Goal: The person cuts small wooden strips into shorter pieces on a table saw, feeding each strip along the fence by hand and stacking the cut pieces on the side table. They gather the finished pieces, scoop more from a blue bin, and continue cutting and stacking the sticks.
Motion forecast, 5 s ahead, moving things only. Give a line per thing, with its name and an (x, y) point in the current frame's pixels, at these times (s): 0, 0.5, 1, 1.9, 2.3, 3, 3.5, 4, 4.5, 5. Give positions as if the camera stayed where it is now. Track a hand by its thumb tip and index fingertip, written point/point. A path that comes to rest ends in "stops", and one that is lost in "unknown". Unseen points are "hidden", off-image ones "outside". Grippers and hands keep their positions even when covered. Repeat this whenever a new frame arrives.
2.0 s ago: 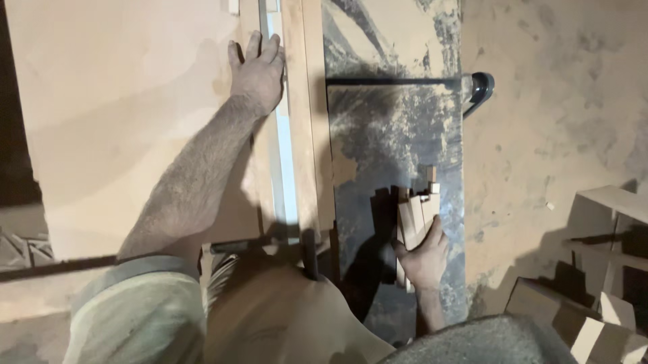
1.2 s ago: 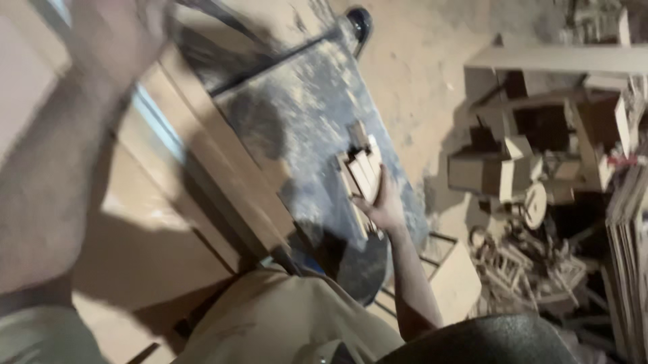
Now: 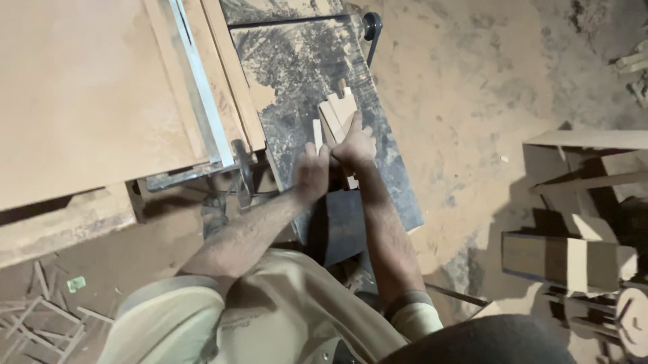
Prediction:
bundle of wooden strips: (340, 126) (343, 123) (350, 134) (349, 152) (345, 142) (344, 128) (334, 134) (338, 143) (341, 154) (333, 153)
short wooden strip: (318, 145) (200, 107) (220, 109) (185, 16) hidden hidden hidden hidden hidden hidden
short wooden strip: hidden hidden hidden hidden hidden (318, 131) (210, 108) (212, 99) (193, 50) outside
left hand: (325, 156)/(326, 156) (215, 128)/(207, 114) (229, 134)/(218, 104) (188, 29)/(184, 14) (245, 38)/(241, 28) (323, 157)/(325, 130) (219, 128)/(213, 116) (222, 126)/(211, 94) (200, 73)/(190, 39) outside
right hand: (329, 146)/(363, 109) (330, 147)/(362, 109) (334, 154)/(367, 116) (334, 172)/(368, 136) (328, 160)/(368, 132) (328, 146)/(367, 111) (322, 149)/(351, 116) (325, 159)/(354, 126) (329, 168)/(358, 141) (318, 167)/(356, 138)

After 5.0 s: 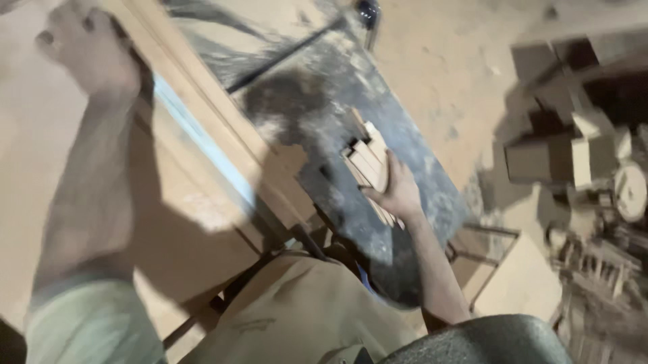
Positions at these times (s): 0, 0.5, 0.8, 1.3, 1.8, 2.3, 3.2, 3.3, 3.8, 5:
bundle of wooden strips: (372, 172) (389, 155) (387, 157) (375, 165) (382, 162) (386, 170) (384, 156) (383, 150) (373, 150) (388, 169)
short wooden strip: hidden (364, 175) (354, 160) (247, 204) (245, 175) (201, 127) (116, 43) hidden hidden hidden
short wooden strip: hidden hidden hidden hidden hidden hidden (363, 176) (355, 165) (256, 199) (205, 137)
left hand: (115, 21)/(98, 5) (371, 178)/(355, 155) (361, 167)/(358, 147) (245, 193)/(235, 187) (257, 187)/(233, 164) (211, 137)/(184, 109) (341, 151)/(340, 157) (355, 163)/(353, 163) (258, 182)/(250, 184) (221, 149)/(188, 121)
right hand: (363, 191)/(390, 149) (379, 175)/(411, 135) (372, 186)/(405, 141) (365, 183)/(389, 143) (372, 183)/(394, 143) (376, 193)/(400, 155) (373, 175)/(403, 142) (374, 170)/(401, 138) (362, 170)/(387, 136) (378, 191)/(397, 153)

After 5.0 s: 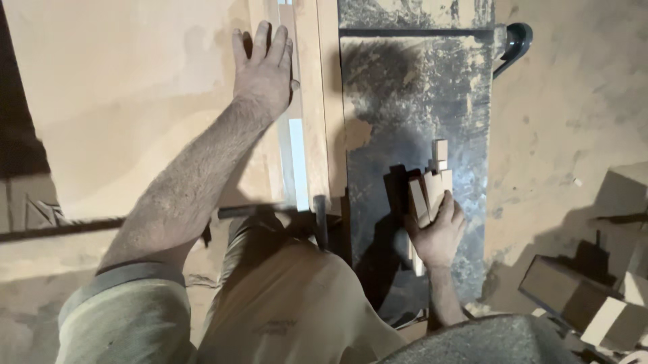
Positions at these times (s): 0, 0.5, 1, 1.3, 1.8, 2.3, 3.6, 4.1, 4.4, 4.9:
bundle of wooden strips: (430, 202) (425, 205) (428, 202) (429, 196) (426, 191) (417, 189) (420, 186) (422, 199) (417, 203) (410, 200)
short wooden strip: (291, 63) outside outside outside hidden hidden hidden hidden hidden hidden
short wooden strip: hidden hidden hidden hidden hidden (377, 202) (300, 148) (293, 100) (287, 58) outside
left hand: (296, 84)/(284, 39) outside (363, 164)/(381, 160) (399, 240)/(417, 207) (380, 217)/(392, 199) (385, 225)/(384, 194) (298, 164)/(295, 140) (298, 129)/(289, 81) (290, 83)/(280, 30) outside
right hand: (407, 216)/(449, 193) (403, 217)/(448, 193) (421, 203)/(468, 191) (415, 206)/(463, 187) (402, 205)/(458, 174) (403, 201)/(452, 169) (398, 199)/(441, 172) (397, 214)/(440, 186) (396, 219)/(434, 193) (389, 219)/(436, 193)

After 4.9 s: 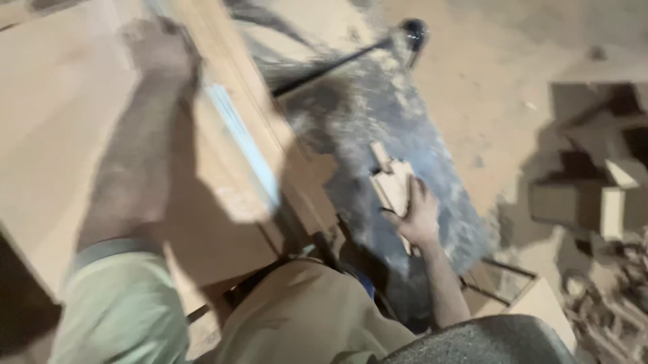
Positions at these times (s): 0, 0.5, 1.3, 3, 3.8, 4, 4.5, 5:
bundle of wooden strips: (395, 192) (405, 182) (407, 170) (404, 183) (414, 184) (408, 182) (402, 184) (411, 186)
short wooden strip: hidden (386, 197) (270, 200) (192, 55) (206, 66) (206, 66) (206, 66) hidden
short wooden strip: hidden hidden hidden hidden (392, 195) (389, 194) (257, 189) (278, 177)
left hand: (203, 56)/(176, 26) (355, 181)/(353, 185) (281, 202)/(270, 200) (167, 23)/(168, 6) (380, 162)/(380, 160) (374, 165)/(373, 162) (265, 194)/(252, 187) (287, 199)/(271, 171)
right hand: (386, 216)/(412, 177) (395, 195)/(425, 161) (397, 183)/(418, 151) (392, 196)/(422, 166) (390, 208)/(424, 169) (386, 200)/(419, 165) (391, 199)/(412, 168) (398, 204)/(418, 169)

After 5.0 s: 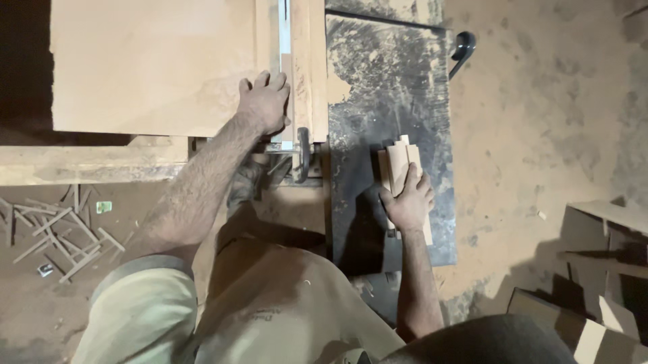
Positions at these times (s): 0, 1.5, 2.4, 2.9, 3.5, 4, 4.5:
bundle of wooden strips: (402, 177) (398, 187) (411, 165) (411, 168) (410, 179) (405, 184) (405, 172)
short wooden strip: hidden (378, 201) (282, 98) (288, 111) (282, 42) hidden hidden
left hand: (285, 123)/(284, 90) (368, 139)/(373, 134) (285, 107)/(274, 104) (288, 123)/(283, 88) (285, 57)/(278, 19) unknown
right hand: (382, 190)/(415, 164) (383, 194)/(415, 179) (394, 172)/(424, 152) (395, 181)/(424, 161) (392, 193)/(422, 172) (390, 196)/(420, 177) (385, 185)/(411, 170)

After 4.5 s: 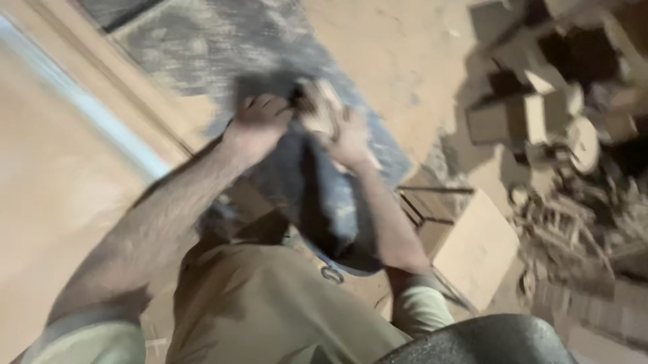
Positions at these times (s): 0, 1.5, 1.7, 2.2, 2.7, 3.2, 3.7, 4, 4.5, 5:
bundle of wooden strips: (324, 113) (319, 106) (306, 102) (310, 109) (307, 114) (304, 110) (319, 105) (323, 103) (318, 92) (284, 100)
short wooden strip: hidden (147, 144) (145, 130) (131, 118) (68, 69) outside hidden hidden hidden hidden
short wooden strip: hidden hidden hidden hidden hidden hidden (313, 131) (309, 126) (190, 164) (157, 141)
left hand: (262, 123)/(268, 113) (174, 161)/(160, 153) (168, 148)/(155, 135) (154, 141)/(123, 114) (79, 85)/(59, 61) outside (277, 109)/(282, 108) (305, 136)/(317, 118) (189, 153)/(182, 155) (165, 148)/(149, 136)
right hand: (317, 137)/(328, 107) (317, 129)/(324, 99) (306, 128)/(313, 95) (311, 138)/(317, 104) (307, 143)/(314, 109) (301, 141)/(313, 106) (309, 123)/(331, 91) (319, 120)/(339, 87) (309, 120)/(327, 84) (284, 132)/(294, 93)

